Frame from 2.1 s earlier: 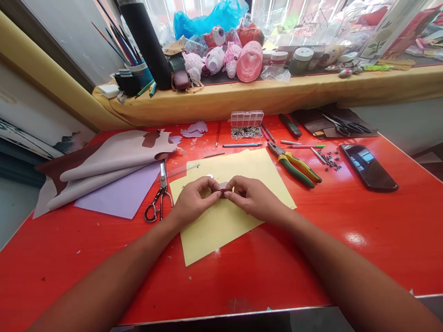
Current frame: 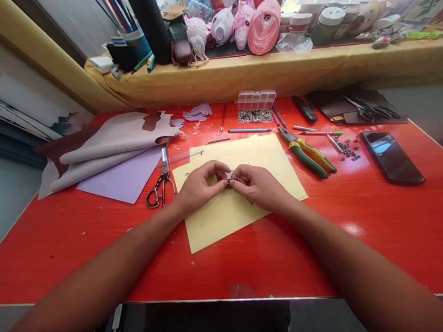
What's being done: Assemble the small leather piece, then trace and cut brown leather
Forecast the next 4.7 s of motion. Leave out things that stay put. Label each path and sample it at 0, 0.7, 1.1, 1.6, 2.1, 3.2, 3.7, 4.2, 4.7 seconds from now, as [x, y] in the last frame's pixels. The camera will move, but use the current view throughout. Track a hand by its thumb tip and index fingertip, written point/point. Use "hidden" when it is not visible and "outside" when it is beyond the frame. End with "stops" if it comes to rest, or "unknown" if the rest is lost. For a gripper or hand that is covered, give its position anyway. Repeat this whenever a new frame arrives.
left hand: [227, 181]/[229, 172] [225, 179]/[226, 169] [226, 180]/[228, 170] [230, 180]/[227, 172] [230, 181]/[225, 183] stops

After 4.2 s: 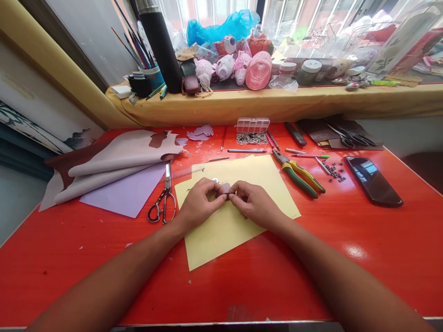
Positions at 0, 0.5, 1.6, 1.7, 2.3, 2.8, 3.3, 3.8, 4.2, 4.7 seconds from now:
right hand: [232, 196]/[232, 200] [232, 198]/[232, 200] [232, 197]/[233, 200] [232, 197]/[233, 200] [232, 193]/[232, 194] [230, 196]/[230, 194] [230, 197]/[230, 196] [237, 189]/[239, 188] [251, 185]/[251, 185] [251, 185]/[252, 186]

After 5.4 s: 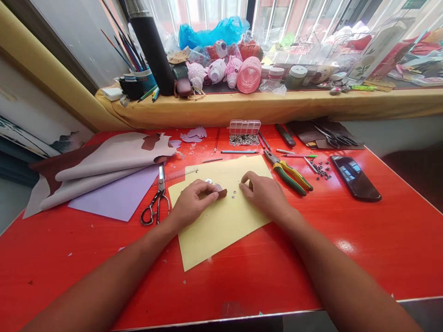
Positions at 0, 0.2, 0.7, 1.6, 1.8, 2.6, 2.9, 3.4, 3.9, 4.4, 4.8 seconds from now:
small brown leather piece: [221, 193] [221, 192] [221, 192] [221, 194] [220, 196] [210, 199] [202, 206] [212, 197] [211, 195] stops
left hand: [218, 193]/[218, 195] [218, 193]/[218, 195] [218, 193]/[218, 195] [219, 196]/[220, 199] [219, 198]/[220, 202] [202, 180]/[208, 179] [208, 183]/[214, 185] [208, 192]/[209, 194] [208, 191]/[208, 189] [208, 190]/[208, 189] [212, 185]/[208, 189]
right hand: [243, 185]/[244, 185] [243, 185]/[244, 185] [243, 184]/[244, 185] [228, 195]/[225, 195] [226, 198]/[226, 201] [213, 204]/[219, 209] [204, 204]/[211, 212] [215, 191]/[216, 200] [215, 187]/[216, 195] [214, 189]/[217, 197] [215, 189]/[220, 196]

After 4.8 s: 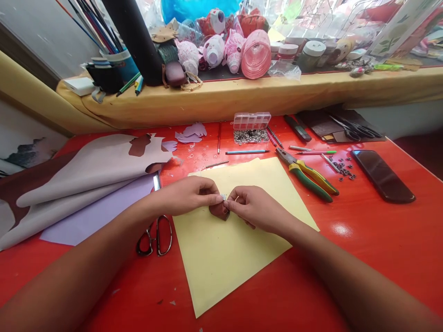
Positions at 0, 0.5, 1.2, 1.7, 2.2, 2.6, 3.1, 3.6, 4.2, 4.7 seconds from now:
left hand: [224, 201]/[218, 205] [220, 193]/[215, 198] [219, 194]/[220, 196] [219, 194]/[220, 197] [220, 195]/[219, 198] [218, 194]/[219, 198] [218, 198]/[221, 200] [216, 199]/[223, 199] [216, 202]/[224, 202] [215, 203]/[226, 204]

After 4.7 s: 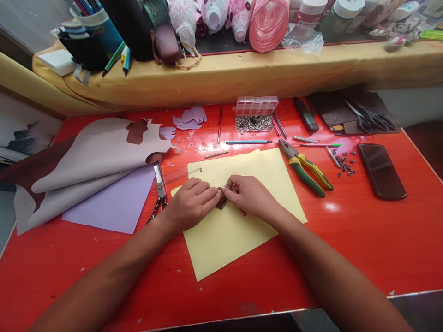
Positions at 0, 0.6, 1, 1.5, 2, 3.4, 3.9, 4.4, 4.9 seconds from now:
short metal setting rod: [217, 155] [217, 155] [216, 155] [215, 154] [210, 151] [217, 190] stops
left hand: [214, 196]/[224, 197] [215, 181]/[216, 184] [219, 159]/[215, 161] [210, 157]/[214, 158] [202, 155]/[203, 155] [209, 192]/[211, 194] stops

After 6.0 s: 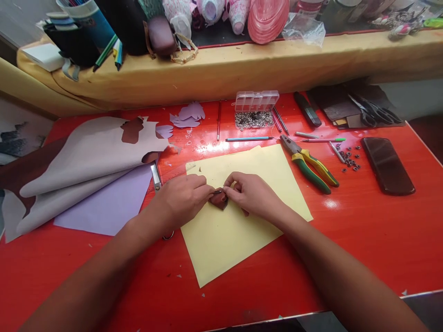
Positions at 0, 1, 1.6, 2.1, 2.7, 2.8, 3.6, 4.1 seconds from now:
short metal setting rod: [217, 191] [222, 212] stops
left hand: [208, 190]/[210, 193] [214, 204]/[223, 197] [215, 203]/[224, 195] [215, 203]/[222, 194] [214, 202]/[223, 194] [213, 202]/[223, 194] [216, 204]/[223, 194] [214, 205]/[217, 198]

